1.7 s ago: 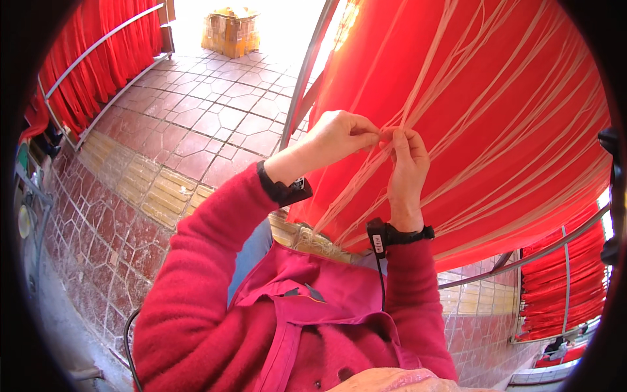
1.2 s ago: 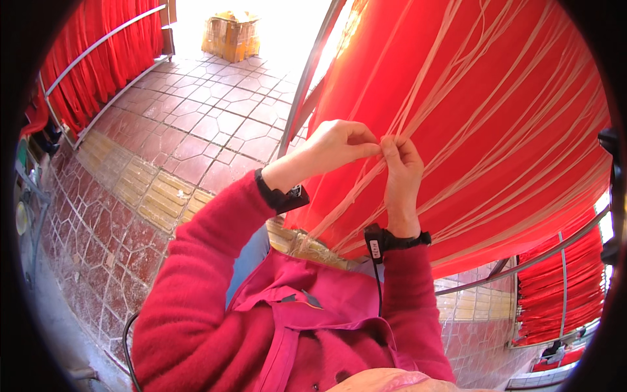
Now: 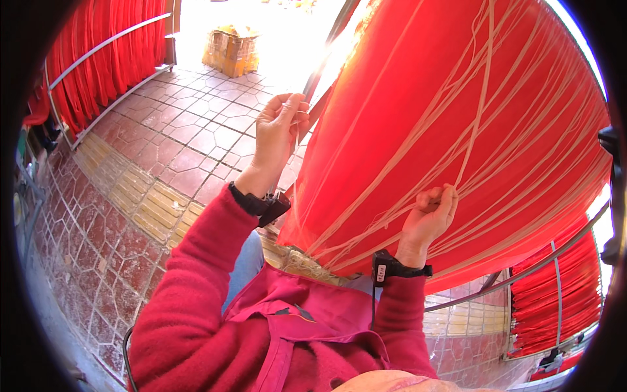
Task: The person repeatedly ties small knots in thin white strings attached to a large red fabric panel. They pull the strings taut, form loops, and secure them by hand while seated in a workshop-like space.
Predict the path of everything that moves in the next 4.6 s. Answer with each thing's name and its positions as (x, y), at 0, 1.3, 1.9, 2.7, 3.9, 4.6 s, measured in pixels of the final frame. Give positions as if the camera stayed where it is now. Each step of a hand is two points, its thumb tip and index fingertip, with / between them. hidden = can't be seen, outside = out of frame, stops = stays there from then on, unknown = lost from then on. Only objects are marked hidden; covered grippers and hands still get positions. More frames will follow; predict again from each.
bunch of thin white strings: (454, 190) (415, 196) (400, 188) (382, 182) (427, 191) (425, 193)
left hand: (297, 99)/(304, 98) (285, 190)/(280, 190) (317, 164)/(315, 155) (378, 177)/(377, 174) (288, 148)/(292, 143) (298, 152)/(303, 145)
right hand: (450, 188)/(443, 187) (413, 200)/(410, 194) (400, 192)/(396, 185) (383, 188)/(379, 184) (424, 197)/(419, 193) (425, 197)/(421, 192)

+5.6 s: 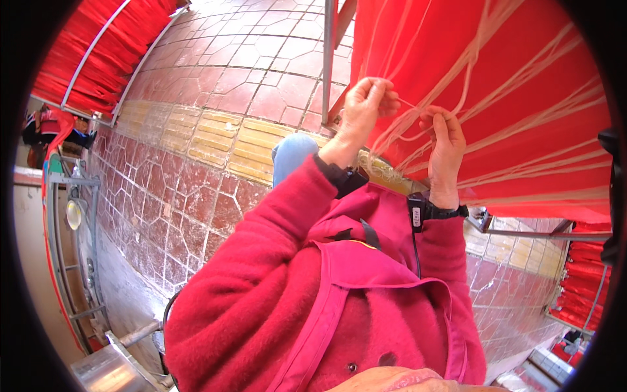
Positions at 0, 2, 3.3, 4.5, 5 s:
bunch of thin white strings: (439, 111) (459, 134) (511, 143) (553, 144) (545, 125)
left hand: (381, 82)/(390, 87) (392, 103)/(393, 105) (216, 56)/(221, 58) (141, 67)/(152, 65) (227, 26)/(229, 32)
right hand: (438, 116)/(431, 108) (453, 137)/(452, 130) (498, 142)/(501, 136) (554, 163)/(556, 163) (537, 141)/(533, 136)

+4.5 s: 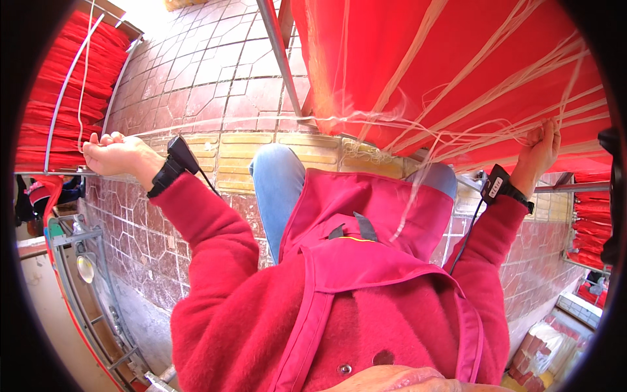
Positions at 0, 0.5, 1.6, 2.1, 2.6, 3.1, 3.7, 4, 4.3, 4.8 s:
bunch of thin white strings: (556, 122) (541, 94) (427, 131) (414, 129) (414, 147) (432, 96) (389, 69) (344, 102) (351, 90) (385, 80)
left hand: (89, 140)/(98, 135) (148, 73)/(152, 79) (325, 96)/(318, 96) (301, 15)/(292, 15) unknown
right hand: (550, 121)/(552, 120) (529, 104)/(524, 98) (419, 158)/(413, 159) (402, 147)/(396, 146) (390, 148)/(385, 144) (416, 116)/(411, 114) (386, 72)/(377, 75) (340, 107)/(329, 102) (343, 103)/(339, 107) (357, 103)/(353, 104)

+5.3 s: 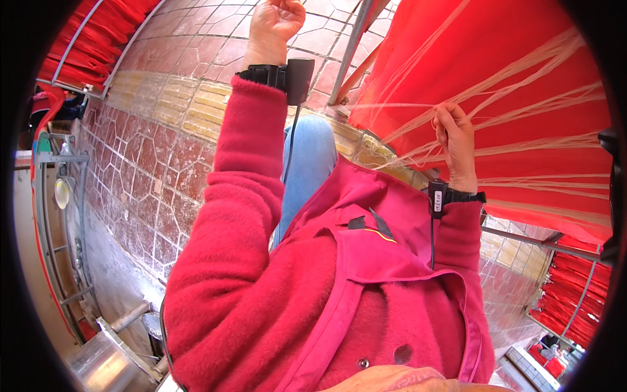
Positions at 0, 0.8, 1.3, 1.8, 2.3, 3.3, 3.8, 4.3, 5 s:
bunch of thin white strings: (443, 106) (532, 87) (470, 103) (483, 133) (476, 135) (479, 147) (489, 163) (484, 159) (479, 162)
left hand: outside (379, 112)/(375, 110) (450, 110)/(452, 94) (393, 123)/(390, 121) (407, 100)/(405, 83) outside unknown
right hand: (441, 109)/(437, 109) (526, 87)/(520, 79) (462, 103)/(458, 101) (479, 132)/(463, 127) (474, 134)/(459, 128) (476, 149)/(461, 143) (455, 148)/(446, 142) (446, 144)/(440, 138) (444, 150)/(439, 140)

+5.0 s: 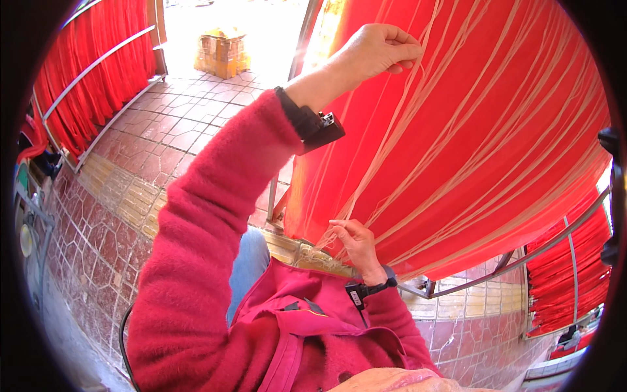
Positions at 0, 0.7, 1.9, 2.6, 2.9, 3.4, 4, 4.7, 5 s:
bunch of thin white strings: (345, 222) (421, 66) (462, 62) (475, 66) (408, 104) (452, 127) (364, 173) (383, 202) (356, 215)
left hand: (422, 48)/(418, 51) (423, 42)/(421, 43) (374, 12)/(379, 17) (345, 23)/(350, 26) (376, 106)/(378, 112) (295, 115)/(305, 113) (348, 187)/(352, 189) (268, 160)/(278, 158) (327, 219)/(330, 220)
right hand: (337, 229)/(334, 223) (433, 83)/(423, 73) (464, 54)/(452, 53) (471, 68)/(461, 62) (411, 103)/(404, 98) (454, 125)/(452, 115) (365, 172)/(358, 165) (387, 203)/(383, 199) (350, 219)/(346, 218)

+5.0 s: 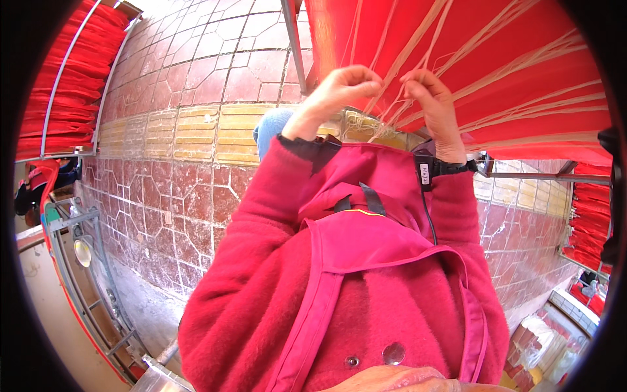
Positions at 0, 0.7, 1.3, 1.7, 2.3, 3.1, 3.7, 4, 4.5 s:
bunch of thin white strings: (417, 76) (437, 97) (487, 106) (472, 95) (440, 98) (501, 109) (480, 99) (438, 126) (394, 129)
left hand: (376, 85)/(379, 85) (286, 63)/(297, 65) (191, 83)/(201, 75) (212, 70)/(222, 63) (204, 35)/(223, 27) (323, 69)/(319, 72) (330, 75)/(325, 71) outside unknown
right hand: (411, 83)/(404, 81) (431, 95)/(419, 95) (489, 110)/(481, 101) (468, 97)/(458, 91) (433, 97)/(422, 94) (497, 105)/(486, 102) (481, 103)/(471, 104) (419, 138)/(412, 143) (375, 148)/(370, 151)

